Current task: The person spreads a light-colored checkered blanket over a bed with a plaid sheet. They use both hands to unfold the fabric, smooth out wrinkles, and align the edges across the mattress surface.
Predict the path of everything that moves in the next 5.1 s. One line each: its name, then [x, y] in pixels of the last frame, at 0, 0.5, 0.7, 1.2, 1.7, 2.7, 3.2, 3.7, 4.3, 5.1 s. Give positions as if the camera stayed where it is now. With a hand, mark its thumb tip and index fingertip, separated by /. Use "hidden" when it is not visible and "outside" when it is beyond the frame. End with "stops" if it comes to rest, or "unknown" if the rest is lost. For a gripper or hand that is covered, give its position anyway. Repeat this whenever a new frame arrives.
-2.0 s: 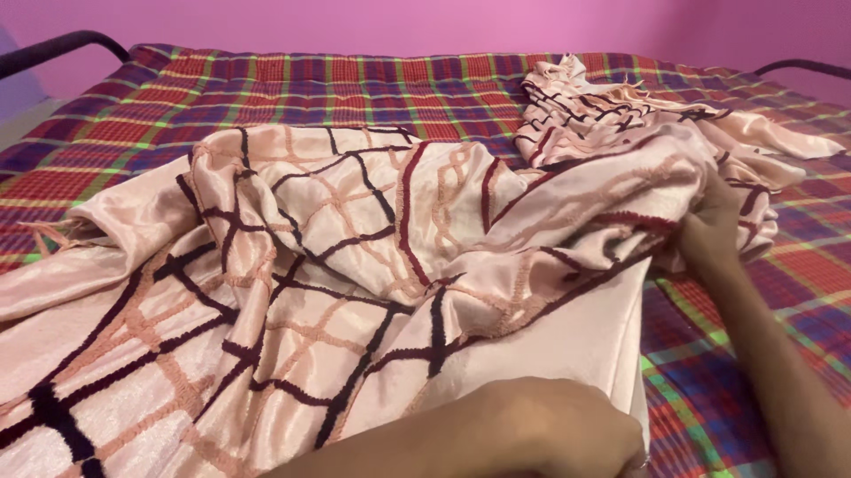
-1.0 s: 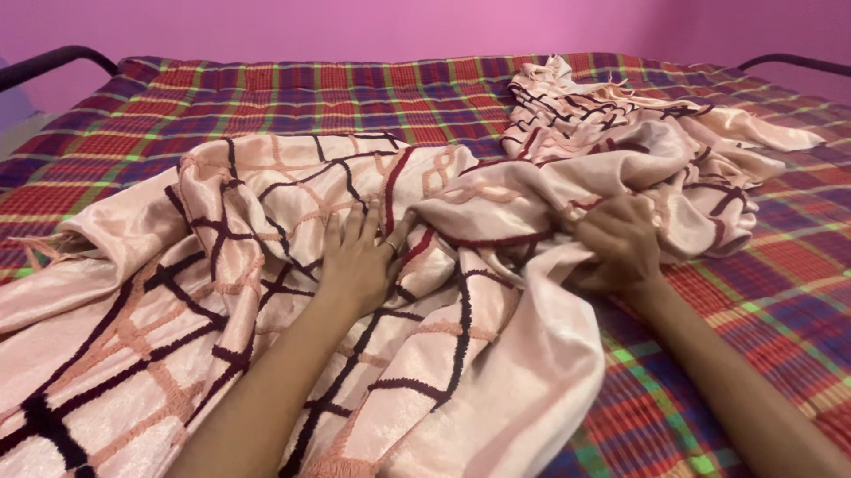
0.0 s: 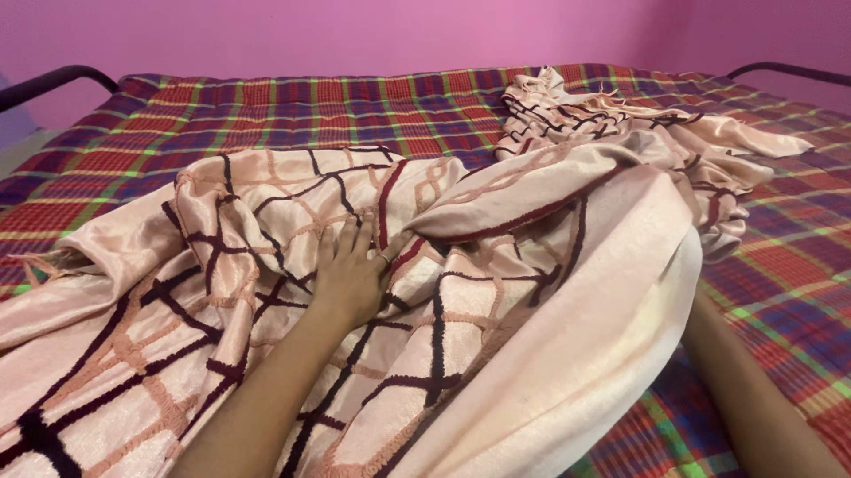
pale pink checkered blanket: [419, 256] [415, 256] [413, 254] [414, 255] [413, 257] [417, 260] [425, 264] [418, 258] [401, 266] [361, 275]
left hand: [390, 268]/[406, 231] [382, 271]/[403, 231] [384, 270]/[401, 233] [379, 268]/[401, 231] [373, 274]/[402, 235] [503, 288]/[508, 276] [589, 430]/[607, 386] [495, 304]/[490, 272] [211, 292]/[189, 248] [114, 355]/[42, 280]
right hand: [625, 197]/[618, 187] [597, 231]/[600, 196] [659, 203]/[653, 192] [783, 210]/[782, 206] [621, 244]/[653, 227] [707, 218]/[740, 196] [729, 220]/[755, 201] [690, 210]/[685, 204] [629, 225]/[629, 217] [402, 278]/[378, 192]

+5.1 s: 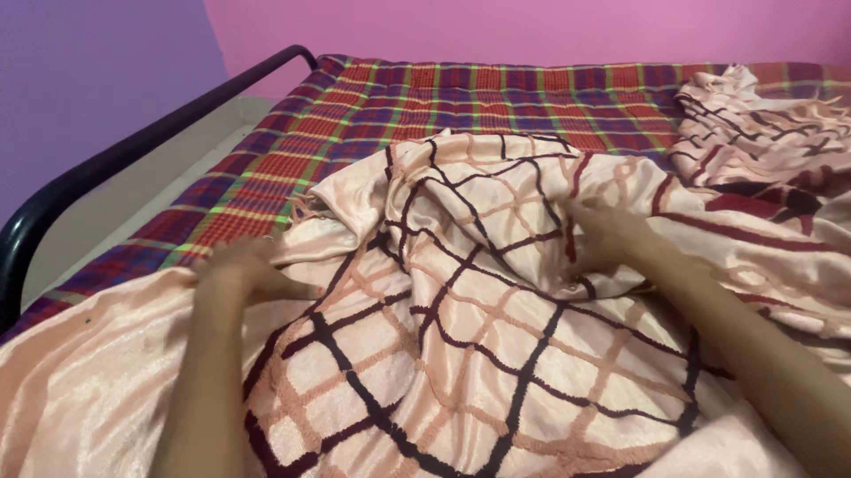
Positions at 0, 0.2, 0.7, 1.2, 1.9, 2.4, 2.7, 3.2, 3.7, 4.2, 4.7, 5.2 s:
pale pink checkered blanket: [532, 272] [534, 275] [538, 267] [539, 254] [535, 224] [529, 224] [519, 227] [531, 232] [546, 241] [560, 244] [574, 237] [568, 239]
left hand: [326, 297]/[281, 225] [281, 311]/[231, 264] [263, 296]/[240, 254] [228, 245]/[234, 218] [189, 204]/[183, 187] [244, 216]/[215, 207] [283, 236]/[247, 210] [500, 322]/[457, 280] [517, 343]/[492, 284] [521, 350]/[518, 300] [598, 378]/[585, 332] [587, 416]/[580, 378]
right hand: [566, 283]/[554, 193] [573, 267]/[604, 180] [589, 243]/[612, 221] [608, 222]/[616, 209] [617, 181]/[623, 150] [594, 192]/[605, 178] [580, 242]/[582, 220] [599, 331]/[588, 285] [628, 345]/[609, 327] [643, 462]/[602, 393] [619, 389]/[610, 363] [646, 367]/[625, 336]

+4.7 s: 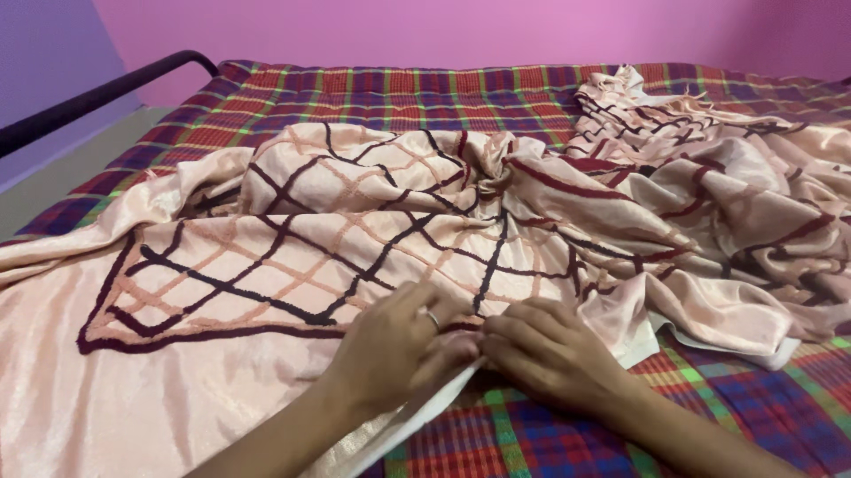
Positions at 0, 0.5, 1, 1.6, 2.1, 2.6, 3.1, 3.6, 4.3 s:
pale pink checkered blanket: [449, 226] [449, 228] [449, 229] [446, 229] [448, 221] [450, 219] [451, 218] [433, 224] [409, 216]
left hand: [472, 353]/[464, 313] [465, 391]/[463, 356] [446, 363]/[461, 333] [343, 418]/[394, 338] [309, 315]/[322, 257] [314, 297]/[330, 249] [314, 292]/[315, 245] [300, 301]/[313, 268] [40, 302]/[51, 286]
right hand: [497, 362]/[487, 340] [527, 341]/[507, 314] [497, 386]/[503, 331] [590, 312]/[564, 257] [594, 286]/[577, 250] [601, 290]/[577, 253] [610, 295]/[583, 252] [601, 290]/[587, 256] [636, 287]/[624, 264]

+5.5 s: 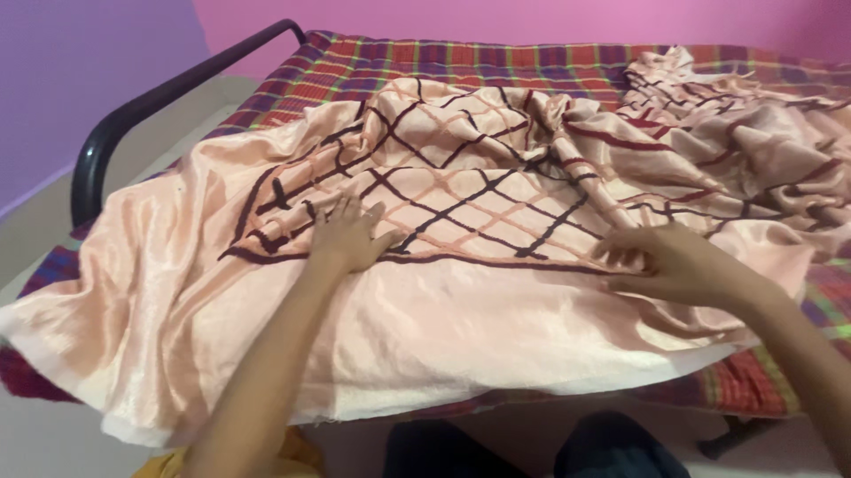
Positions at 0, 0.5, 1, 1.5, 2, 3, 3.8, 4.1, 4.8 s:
pale pink checkered blanket: [499, 199] [498, 201] [498, 197] [499, 198] [516, 198] [512, 189] [526, 191] stops
left hand: [403, 236]/[380, 201] [407, 235]/[378, 201] [414, 212]/[389, 184] [411, 214]/[392, 179] [407, 214]/[380, 184] [404, 191]/[390, 171] [387, 161]/[368, 162] [376, 155]/[374, 150] [480, 191]/[474, 186]
right hand: [606, 289]/[600, 261] [545, 245]/[539, 212] [549, 248]/[539, 214] [546, 248]/[537, 216] [545, 250]/[535, 214] [601, 210]/[595, 177] [610, 200]/[596, 173] [616, 199]/[606, 180] [616, 206]/[607, 186]

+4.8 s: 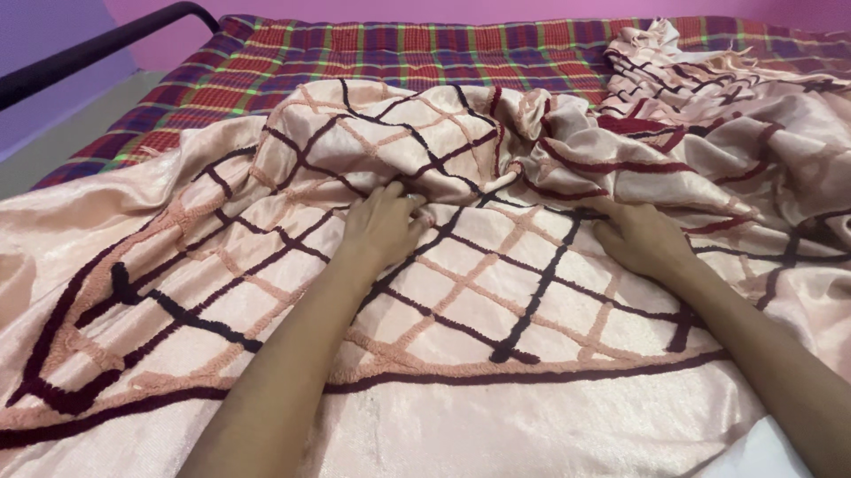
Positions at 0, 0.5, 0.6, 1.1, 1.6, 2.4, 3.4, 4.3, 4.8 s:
pale pink checkered blanket: [481, 219] [482, 216] [480, 218] [484, 216] [488, 215] [489, 210] [486, 210] [464, 211] [470, 219]
left hand: [428, 220]/[422, 211] [441, 229]/[410, 196] [447, 233]/[419, 200] [518, 279]/[499, 236] [499, 249]/[461, 225] [483, 236]/[445, 211] [470, 250]/[460, 210] [437, 272]/[412, 222] [438, 282]/[420, 233]
right hand: [596, 228]/[583, 201] [596, 226]/[587, 202] [591, 220]/[585, 198] [512, 275]/[502, 228] [571, 232]/[572, 201] [619, 201]/[614, 184] [521, 278]/[511, 230] [581, 256]/[580, 215] [597, 289]/[599, 247]

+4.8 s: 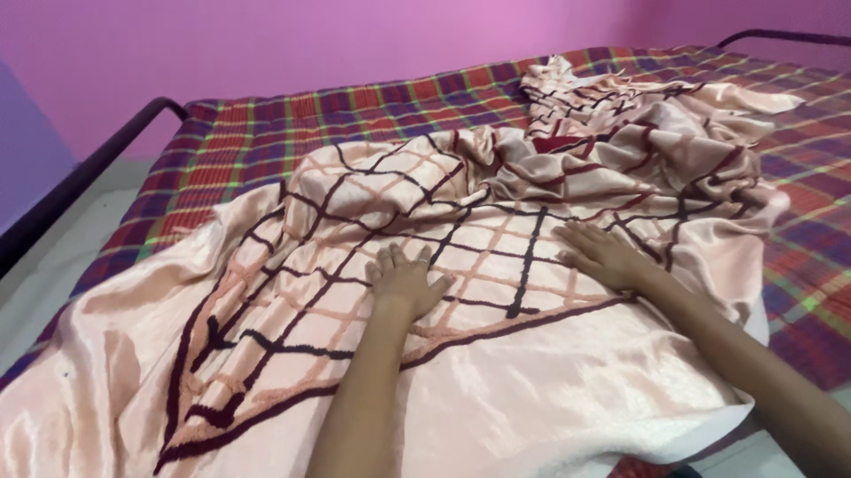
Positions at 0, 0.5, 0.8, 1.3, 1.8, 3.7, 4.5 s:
pale pink checkered blanket: [459, 228] [471, 228] [469, 230] [473, 223] [478, 215] [502, 227] [474, 225]
left hand: [449, 280]/[424, 248] [448, 281]/[426, 249] [447, 285]/[427, 253] [447, 282]/[427, 248] [465, 277]/[456, 248] [565, 429]/[584, 382] outside/[273, 433]
right hand: [564, 260]/[557, 230] [558, 259]/[551, 229] [572, 245]/[555, 222] [639, 222]/[630, 206] [639, 220]/[632, 205] [771, 239]/[777, 184] [568, 408]/[532, 392]

